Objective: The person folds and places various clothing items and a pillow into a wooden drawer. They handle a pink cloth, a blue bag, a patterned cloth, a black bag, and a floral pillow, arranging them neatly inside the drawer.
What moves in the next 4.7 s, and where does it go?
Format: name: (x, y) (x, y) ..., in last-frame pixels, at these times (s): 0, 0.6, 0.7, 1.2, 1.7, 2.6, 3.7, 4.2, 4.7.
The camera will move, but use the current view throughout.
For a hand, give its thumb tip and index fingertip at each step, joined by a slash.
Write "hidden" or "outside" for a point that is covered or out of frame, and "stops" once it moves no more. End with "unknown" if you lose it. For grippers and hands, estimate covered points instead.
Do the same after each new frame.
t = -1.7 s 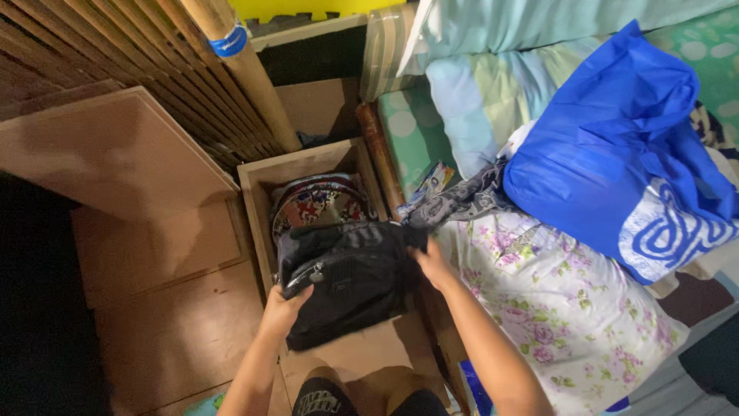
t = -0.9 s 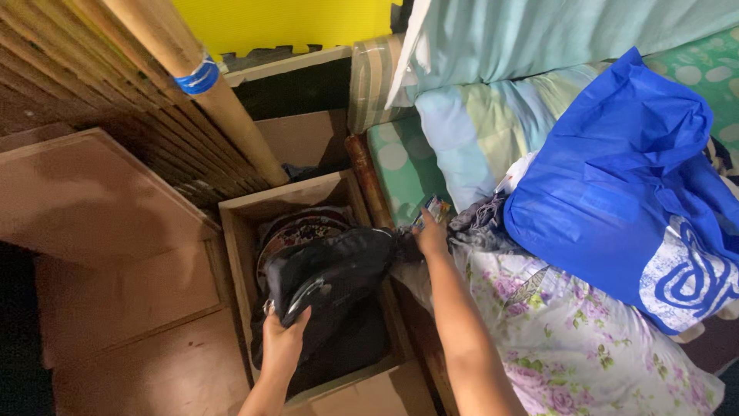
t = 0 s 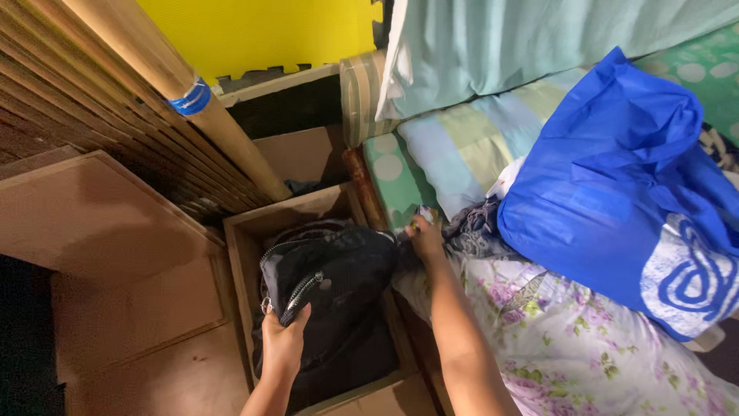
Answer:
black backpack: (328, 289) (327, 298) (330, 297) (460, 290) (500, 317) (495, 296) outside outside outside
small colorful packets: (425, 216) (427, 204) (440, 202) (711, 249) (723, 250) hidden hidden hidden hidden
gray patterned fringed scarf: (473, 231) (465, 232) (471, 234) (503, 294) stops
left hand: (305, 304)/(302, 294) (306, 310)/(302, 296) (307, 313)/(302, 299) (428, 319)/(421, 292) (537, 336)/(537, 318) (500, 315)/(500, 296) outside outside outside
right hand: (403, 228)/(409, 218) (412, 222)/(418, 220) (426, 221)/(433, 219) (653, 268)/(707, 247) (690, 273)/(733, 248) (588, 321)/(622, 281) outside outside (418, 356)/(411, 354)

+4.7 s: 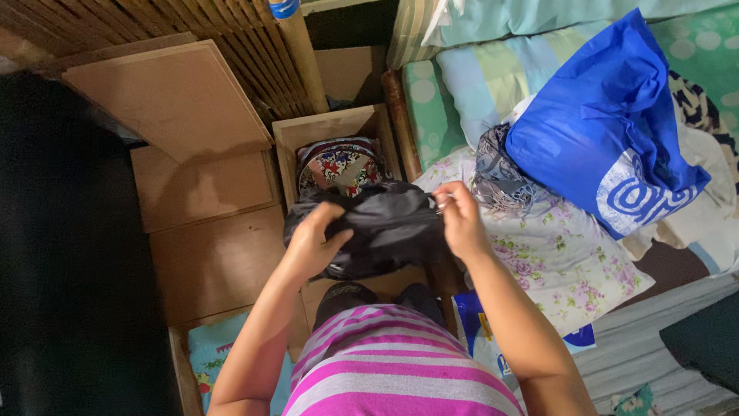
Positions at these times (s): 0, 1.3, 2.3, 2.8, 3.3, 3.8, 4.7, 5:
black backpack: (375, 229) (325, 228) (367, 215) (349, 229) (349, 238) stops
left hand: (353, 232)/(343, 213) (378, 212)/(376, 193) (303, 224)/(311, 229) (315, 233)/(299, 225) (312, 236)/(300, 225) (325, 237)/(314, 221) (320, 221)/(311, 222) (311, 215)/(310, 216)
right hand: (439, 198)/(434, 198) (371, 228)/(381, 195) (415, 206)/(406, 207) (378, 236)/(380, 238) (380, 235)/(383, 244) (378, 245)/(388, 246) (369, 216)/(366, 205) (361, 210)/(362, 190)

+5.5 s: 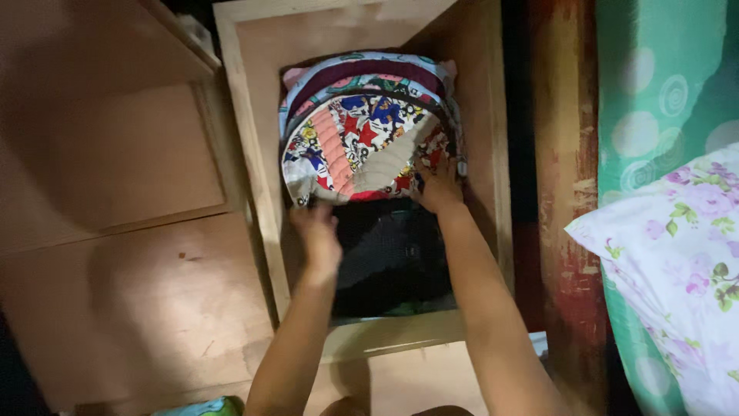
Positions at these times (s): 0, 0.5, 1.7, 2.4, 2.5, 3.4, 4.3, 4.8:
colorful patchwork cloth: (367, 144) (361, 145) (356, 132) stops
blue adult underpad pack: outside outside outside outside outside (388, 395) (371, 229) (374, 239)
left hand: (319, 202)/(303, 189) (366, 189)/(369, 171) (401, 347)/(405, 306) outside outside outside (296, 277)/(300, 260) (316, 268)/(320, 254)
right hand: (413, 194)/(419, 159) (400, 202)/(378, 175) (469, 361)/(472, 322) outside outside outside (458, 257)/(464, 242) (446, 246)/(457, 237)

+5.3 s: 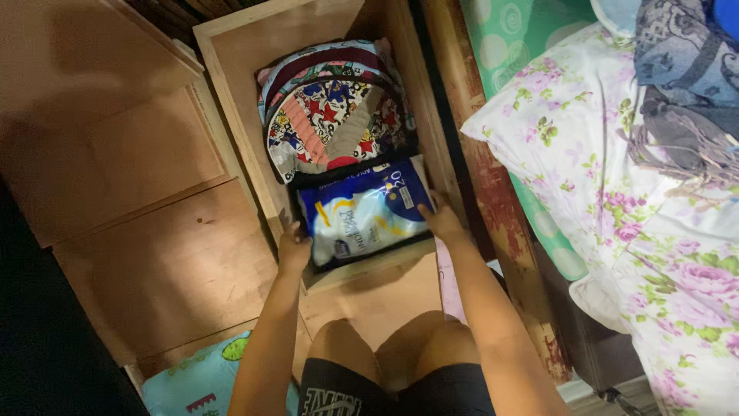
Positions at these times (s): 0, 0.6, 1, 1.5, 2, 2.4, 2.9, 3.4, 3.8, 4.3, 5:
pink cloth: (450, 281) (456, 283) (405, 246) (357, 205) (347, 175) (347, 175) (347, 175) (347, 175) hidden hidden hidden
white floral pillow: (629, 202) (629, 202) (629, 202) (629, 202) (629, 202) (629, 202) (629, 202) (658, 247) outside outside outside
left hand: (311, 239)/(303, 223) (386, 269)/(382, 251) (387, 261)/(375, 242) (317, 211)/(310, 213) (358, 208)/(348, 184) (552, 199)/(546, 162) outside outside outside unknown
right hand: (420, 206)/(433, 190) (451, 241)/(446, 236) (426, 235)/(433, 232) (403, 193)/(410, 184) (464, 195)/(474, 172) outside outside outside outside outside outside

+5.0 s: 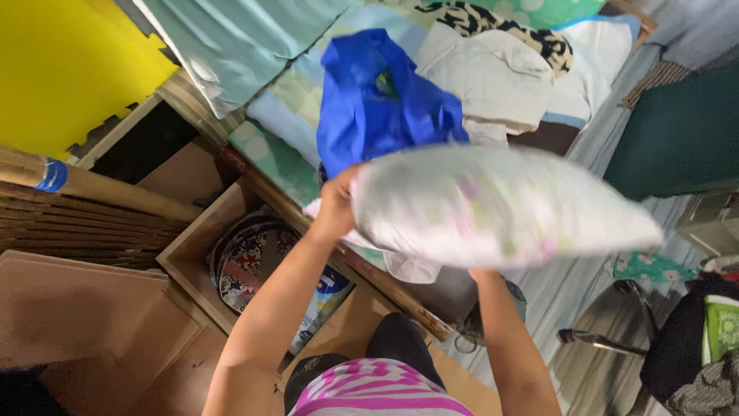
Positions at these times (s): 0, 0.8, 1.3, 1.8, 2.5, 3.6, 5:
white floral pillow: (497, 208) (274, 221) (300, 321) (275, 285) (269, 278) (308, 296) (308, 296)
plywood panel: (87, 310) (87, 310) (87, 310) (87, 310) (87, 310) (15, 383) outside
left hand: (377, 199)/(379, 173) (230, 335)/(218, 311) (240, 364)/(235, 360) (232, 339)/(220, 341) (278, 326)/(254, 315) (24, 370)/outside outside
right hand: (461, 229)/(469, 214) (329, 245)/(337, 218) (287, 282)/(300, 265) (285, 270)/(295, 255) (294, 296)/(289, 282) (186, 335)/(175, 324) (165, 366)/(150, 354)

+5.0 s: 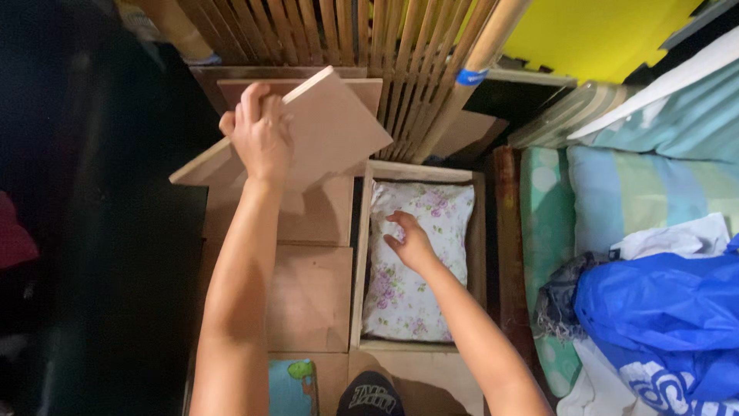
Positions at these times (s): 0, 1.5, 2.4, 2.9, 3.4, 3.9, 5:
plywood panel: (289, 136) (415, 219) (424, 205) (424, 204) (423, 210) stops
plywood panel: (352, 95) (352, 95) (352, 95) (352, 95) (352, 95) (336, 138) (452, 231)
left hand: (287, 119)/(280, 105) (365, 197)/(359, 197) (404, 237)/(415, 225) (400, 233)/(411, 223) (388, 188)/(397, 163) (353, 108)/(354, 79) (363, 189)/(364, 189)
right hand: (387, 237)/(391, 218) (437, 278)/(425, 244) (439, 248)/(433, 219) (434, 241)/(428, 224) (432, 246)/(425, 226) (404, 191)/(406, 163) (447, 257)/(466, 233)

